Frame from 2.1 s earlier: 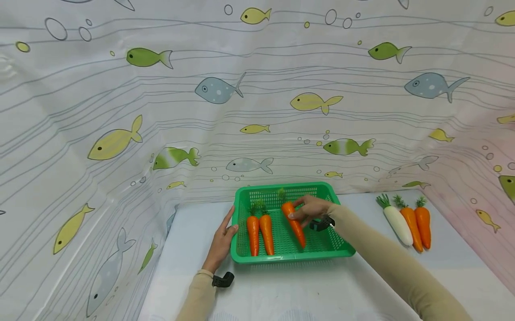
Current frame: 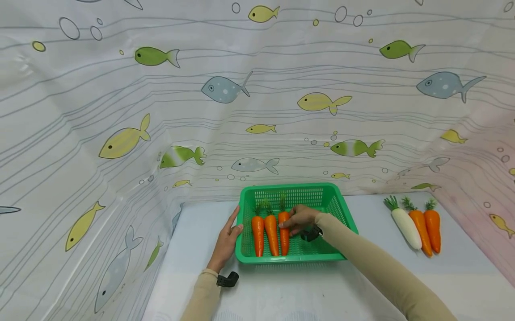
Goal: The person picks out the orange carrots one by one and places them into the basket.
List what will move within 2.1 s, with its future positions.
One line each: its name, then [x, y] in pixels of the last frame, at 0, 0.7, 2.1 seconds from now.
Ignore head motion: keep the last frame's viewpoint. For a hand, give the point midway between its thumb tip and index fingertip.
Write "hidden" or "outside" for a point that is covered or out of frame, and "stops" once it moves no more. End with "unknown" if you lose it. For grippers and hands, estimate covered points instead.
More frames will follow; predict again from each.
right hand: [279, 225] [279, 225] [292, 214]

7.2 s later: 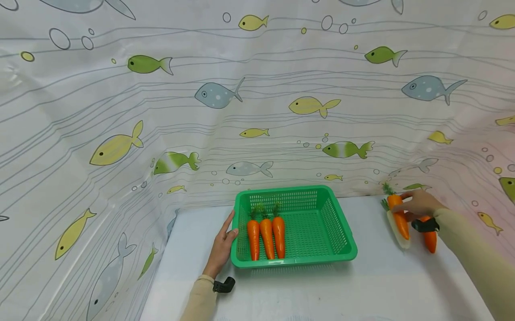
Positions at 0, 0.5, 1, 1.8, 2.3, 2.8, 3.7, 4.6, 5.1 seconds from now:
orange carrot: [399, 215] [381, 210] [364, 206] [338, 209] [324, 213] [312, 220] [302, 228] [297, 233] [294, 234]
right hand: [395, 206] [377, 199] [360, 195] [332, 198] [318, 202] [308, 208] [298, 218] [290, 226] [289, 227]

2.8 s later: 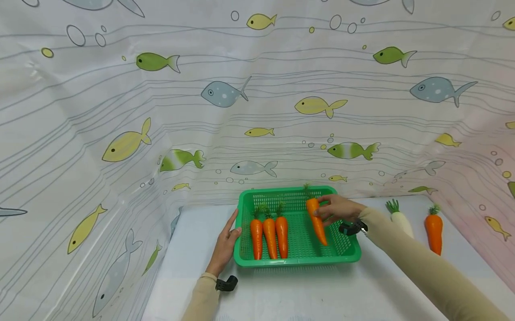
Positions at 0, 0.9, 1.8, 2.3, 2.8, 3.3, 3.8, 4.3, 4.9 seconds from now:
orange carrot: [316, 220] [306, 228] [300, 234] stops
right hand: [311, 208] [302, 218] [294, 226] [292, 227] [292, 227] [291, 227] [291, 227] [296, 225] [317, 208]

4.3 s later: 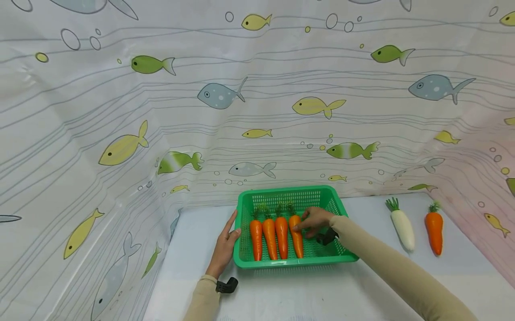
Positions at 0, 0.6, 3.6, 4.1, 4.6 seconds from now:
right hand: [295, 225] [316, 209] unknown

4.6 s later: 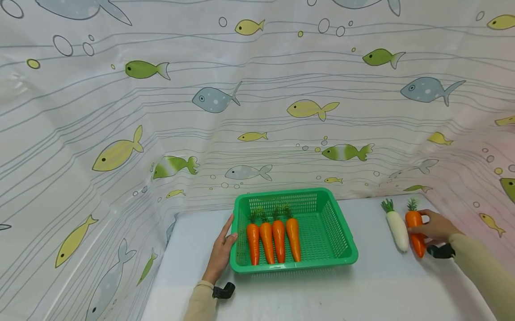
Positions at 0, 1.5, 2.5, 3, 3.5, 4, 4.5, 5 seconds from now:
orange carrot: hidden [381, 212] [347, 211] [336, 209] [325, 213] [315, 217] [311, 223] [310, 230]

